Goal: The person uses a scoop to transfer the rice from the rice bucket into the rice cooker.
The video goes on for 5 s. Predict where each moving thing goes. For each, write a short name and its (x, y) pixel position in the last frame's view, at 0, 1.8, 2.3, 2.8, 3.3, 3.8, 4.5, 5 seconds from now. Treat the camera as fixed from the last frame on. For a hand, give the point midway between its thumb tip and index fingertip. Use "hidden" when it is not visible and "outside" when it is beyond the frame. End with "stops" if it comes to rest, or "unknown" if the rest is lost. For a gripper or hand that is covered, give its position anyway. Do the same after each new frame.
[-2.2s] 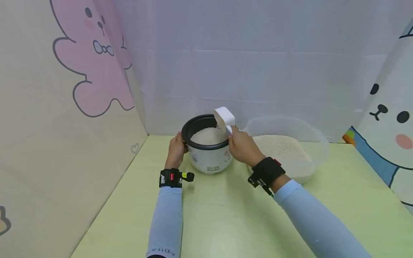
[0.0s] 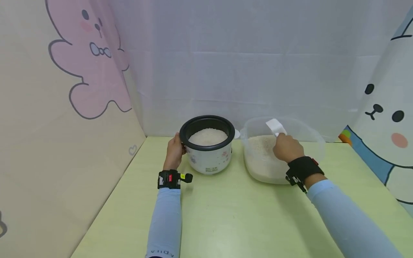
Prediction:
white plastic rice scoop: (276, 128) (270, 153) (267, 154) (267, 151) (267, 146) (268, 140) (268, 127) (254, 117)
right hand: (279, 145) (283, 158) (279, 160) (274, 155) (276, 150) (277, 145) (275, 133) (260, 124)

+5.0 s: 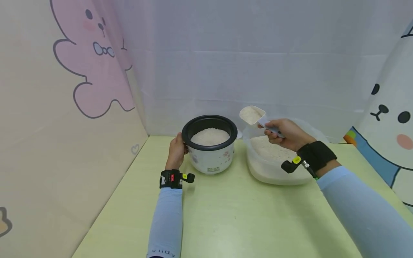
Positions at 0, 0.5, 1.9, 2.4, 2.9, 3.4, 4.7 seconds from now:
white plastic rice scoop: (256, 118) (244, 115) (228, 114) (221, 114) (217, 114) (213, 116) (219, 120)
right hand: (263, 124) (249, 123) (229, 127) (224, 126) (219, 127) (216, 128) (225, 132)

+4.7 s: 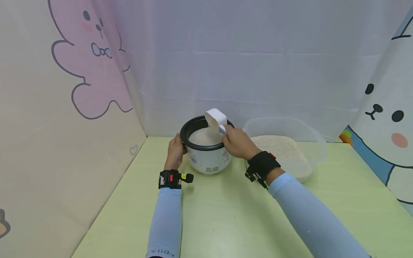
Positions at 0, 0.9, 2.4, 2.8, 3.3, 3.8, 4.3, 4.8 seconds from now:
white plastic rice scoop: (217, 120) (221, 121) (268, 134) (267, 146) (261, 150) (258, 152) (259, 148) (260, 143)
right hand: (222, 132) (228, 133) (270, 150) (268, 153) (265, 155) (267, 157) (264, 152) (266, 148)

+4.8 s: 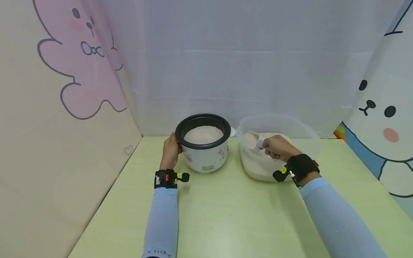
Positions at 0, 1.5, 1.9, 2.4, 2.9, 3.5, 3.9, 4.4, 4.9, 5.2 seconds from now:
white plastic rice scoop: (256, 141) (261, 130) (263, 126) (252, 119) (232, 117) (229, 113) (228, 112) (222, 111) (217, 110) (213, 111)
right hand: (261, 146) (267, 138) (268, 133) (257, 128) (237, 127) (232, 127) (231, 125) (226, 123) (220, 124) (217, 125)

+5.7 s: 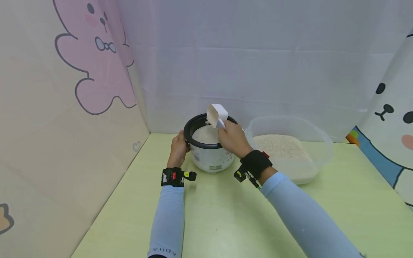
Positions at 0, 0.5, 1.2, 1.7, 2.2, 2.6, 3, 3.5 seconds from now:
white plastic rice scoop: (217, 116) (214, 120) (220, 126) (226, 124) (230, 120) (230, 119) (231, 120) (262, 118)
right hand: (221, 130) (220, 135) (225, 140) (232, 139) (235, 136) (237, 135) (240, 134) (265, 132)

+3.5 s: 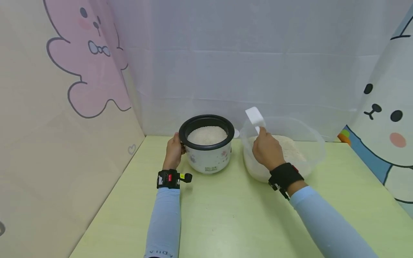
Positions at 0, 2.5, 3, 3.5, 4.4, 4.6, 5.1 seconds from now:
white plastic rice scoop: (256, 118) hidden (263, 152) (263, 148) (266, 137) (268, 134) (269, 124)

